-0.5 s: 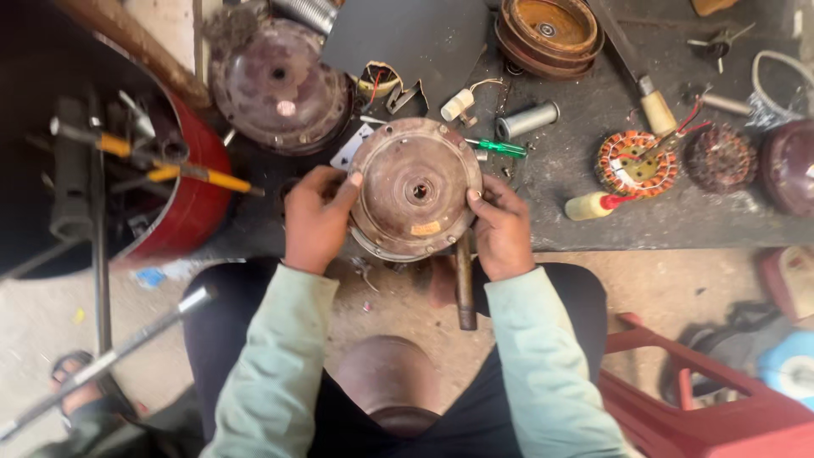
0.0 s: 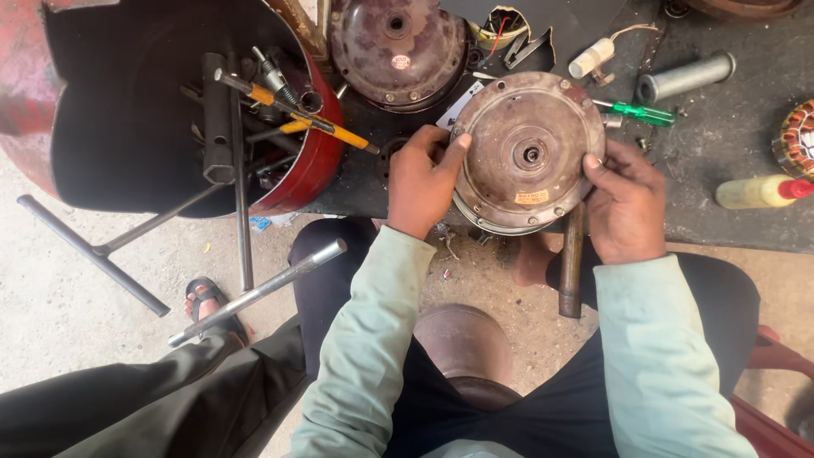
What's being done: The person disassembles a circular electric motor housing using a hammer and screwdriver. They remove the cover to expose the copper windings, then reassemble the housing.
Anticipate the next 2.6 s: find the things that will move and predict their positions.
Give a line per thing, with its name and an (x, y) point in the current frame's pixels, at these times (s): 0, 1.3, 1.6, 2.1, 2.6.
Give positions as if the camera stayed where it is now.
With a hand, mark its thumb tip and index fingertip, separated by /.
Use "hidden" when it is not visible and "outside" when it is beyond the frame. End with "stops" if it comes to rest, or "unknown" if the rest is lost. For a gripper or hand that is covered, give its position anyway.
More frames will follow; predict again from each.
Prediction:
round brown motor housing with orange sticker: (528, 154) (518, 164) (517, 166) stops
left hand: (467, 140)/(451, 142) (472, 154)/(447, 157) (473, 155)/(446, 164) (482, 161)/(447, 165) (490, 165)/(447, 166)
right hand: (592, 161)/(594, 139) (562, 165)/(575, 148) (556, 167)/(578, 151) stops

